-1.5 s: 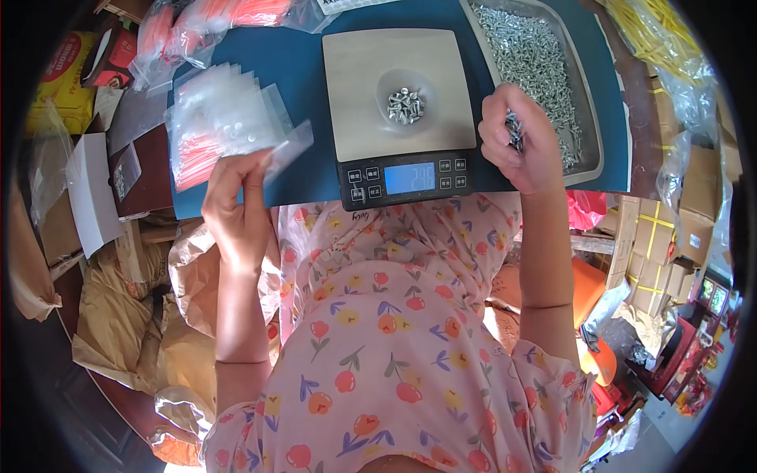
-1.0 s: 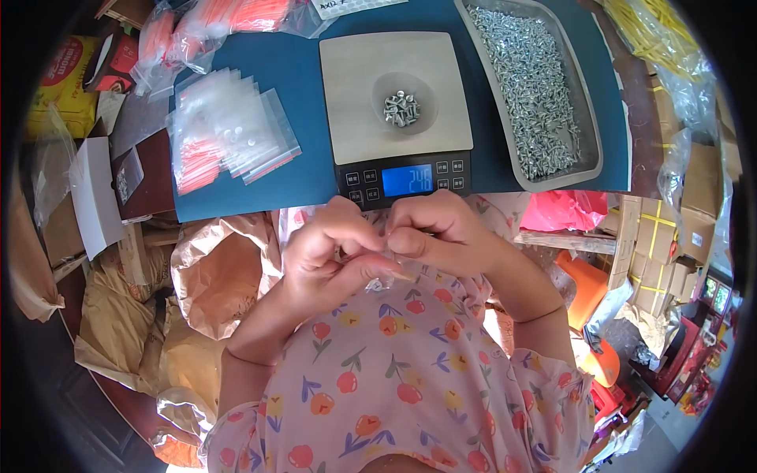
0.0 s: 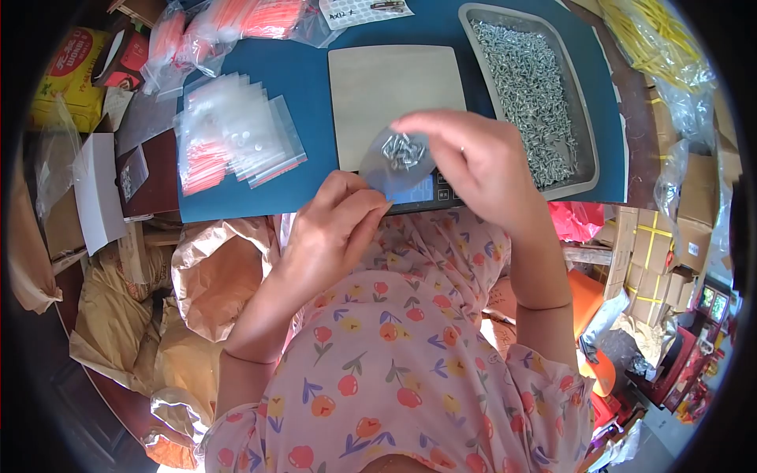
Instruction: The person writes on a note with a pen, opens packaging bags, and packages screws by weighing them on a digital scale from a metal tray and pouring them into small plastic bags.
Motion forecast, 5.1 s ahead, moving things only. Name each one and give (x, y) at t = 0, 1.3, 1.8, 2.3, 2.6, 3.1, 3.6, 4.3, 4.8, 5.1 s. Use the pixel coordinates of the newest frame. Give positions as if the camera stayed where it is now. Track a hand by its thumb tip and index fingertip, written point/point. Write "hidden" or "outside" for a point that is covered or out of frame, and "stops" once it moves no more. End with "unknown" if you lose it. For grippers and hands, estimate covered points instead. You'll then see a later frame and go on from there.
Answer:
small translucent plastic cup: (399, 158) (409, 117) (409, 117) (409, 117) (409, 117) (409, 117) (409, 117) (409, 117) (410, 116) (426, 169)
small clear zip bag: (386, 213) (358, 198) (398, 265) (400, 273) (367, 251) hidden hidden hidden hidden hidden
small clear zip bag: (274, 143) (274, 143) (274, 143) (274, 143) (274, 143) (274, 143) (292, 141) (400, 291) (388, 224) (388, 209)
portion of silver screws: (403, 150) (364, 205) hidden hidden hidden hidden hidden hidden hidden hidden
portion of silver screws: hidden (407, 121) (407, 121) (407, 121) (407, 121) (407, 121) (407, 121) (407, 121) (407, 121) (431, 162)
left hand: (374, 211)/(381, 203) (360, 224)/(360, 219) (362, 285)/(370, 281) (382, 294)/(384, 288) (327, 279)/(319, 275) (234, 260)/(231, 246) (283, 166)/(287, 158) (400, 307)/(386, 287) (379, 265)/(371, 255) (388, 234)/(390, 223)
right hand: (429, 141)/(410, 121) (470, 57)/(437, 81) (420, 271)/(428, 266) (408, 298)/(427, 290) (411, 234)/(422, 223) (442, 102)/(443, 98) (526, 115)/(522, 102) (405, 271)/(414, 268) (410, 145)/(424, 89) (430, 195)/(420, 140)

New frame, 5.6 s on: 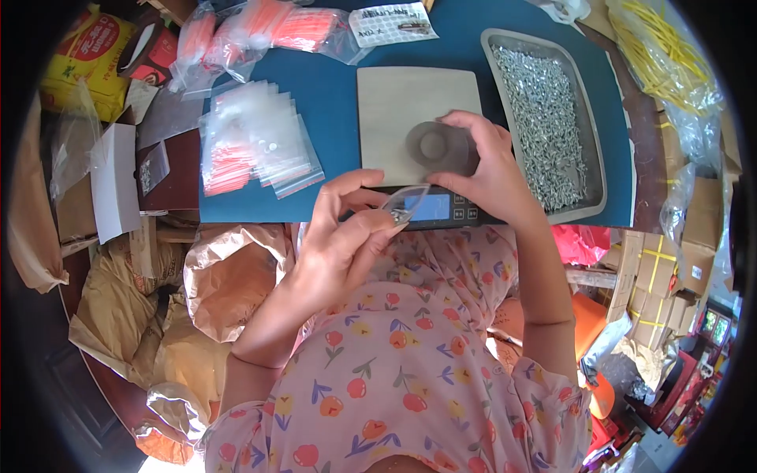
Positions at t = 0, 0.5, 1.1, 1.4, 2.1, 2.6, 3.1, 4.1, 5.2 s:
small clear zip bag: (402, 206) (401, 258) (399, 263) (263, 270) hidden hidden hidden hidden hidden
small clear zip bag: (293, 154) (293, 154) (293, 154) (293, 154) (302, 142) (323, 137) (324, 139) (276, 188) (406, 242)
left hand: (390, 227)/(392, 218) (395, 261)/(404, 243) (360, 280)/(359, 272) (245, 268)/(246, 256) (312, 182)/(320, 162) (328, 171)/(334, 156) (331, 170)/(336, 160) (255, 192)/(258, 177) (386, 264)/(374, 260)
right hand: (438, 181)/(448, 125) (427, 250)/(433, 249) (424, 287)/(446, 273) (533, 123)/(534, 98) (563, 110)/(552, 118) (556, 96)/(557, 118) (418, 119)/(438, 130) (536, 112)/(522, 120) (442, 199)/(432, 208)

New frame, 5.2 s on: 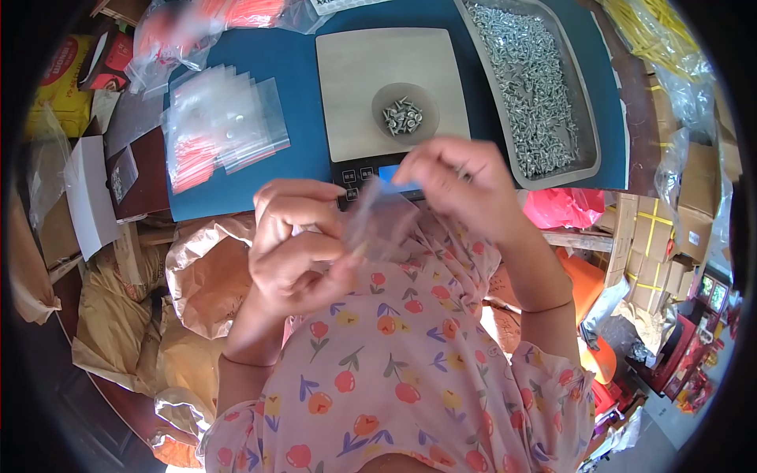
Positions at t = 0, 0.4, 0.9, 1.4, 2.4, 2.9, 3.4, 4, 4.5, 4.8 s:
small translucent plastic cup: (405, 114) (405, 114) (391, 145) (414, 100) stops
small clear zip bag: (378, 220) (352, 204) (385, 211) (360, 171) (383, 248) (401, 255) (299, 251) hidden hidden hidden
small clear zip bag: hidden hidden hidden hidden hidden hidden (257, 125) (252, 119) (268, 120) (271, 118)
left hand: (356, 248)/(340, 245) (344, 223)/(343, 221) (376, 192)/(383, 183) (362, 206)/(362, 200) (354, 264)/(355, 247) (386, 281)/(389, 274) (261, 275)/(260, 266) (250, 163)/(257, 141) (268, 145)/(268, 132) (275, 139)/(274, 125)
right hand: (413, 168)/(404, 179) (450, 91)/(433, 86) (430, 146)/(393, 107) (442, 86)/(434, 74) (417, 247)/(420, 240) (412, 283)/(422, 276) (442, 138)/(443, 133) (499, 75)/(497, 92) (521, 92)/(532, 113) (504, 109)/(497, 107)

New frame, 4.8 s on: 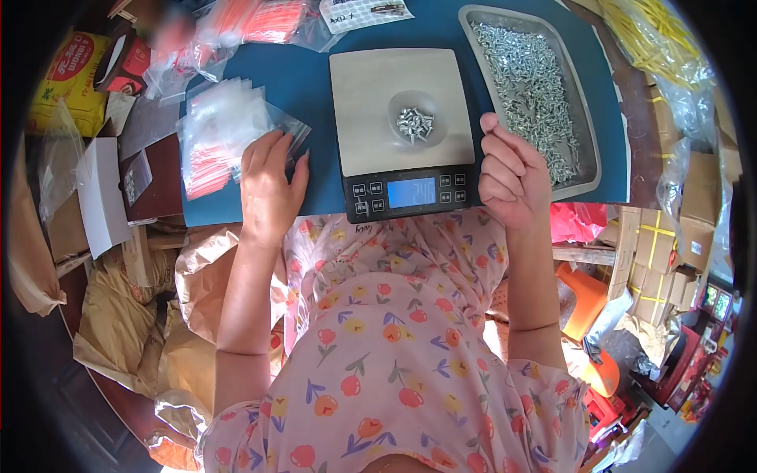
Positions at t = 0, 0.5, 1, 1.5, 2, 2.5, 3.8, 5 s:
small translucent plastic cup: (418, 119) (418, 119) (418, 119) (418, 119) (411, 152) (418, 117) stops
small clear zip bag: (287, 132) (315, 157) (401, 282) (409, 241) (394, 208) (376, 182) (374, 236) (382, 244)
left hand: (290, 152)/(289, 139) (293, 163)/(296, 157) (400, 309)/(383, 299) (402, 277)/(388, 264) (397, 206)/(390, 197) (383, 205)/(368, 206) (350, 251)/(334, 245) (362, 261)/(345, 253)
right hand: (506, 128)/(499, 125) (492, 139)/(463, 138) (408, 273)/(410, 277) (447, 111)/(447, 98) (446, 137)/(420, 113) (444, 105)/(432, 92) (531, 137)/(528, 122) (500, 95)/(488, 83)

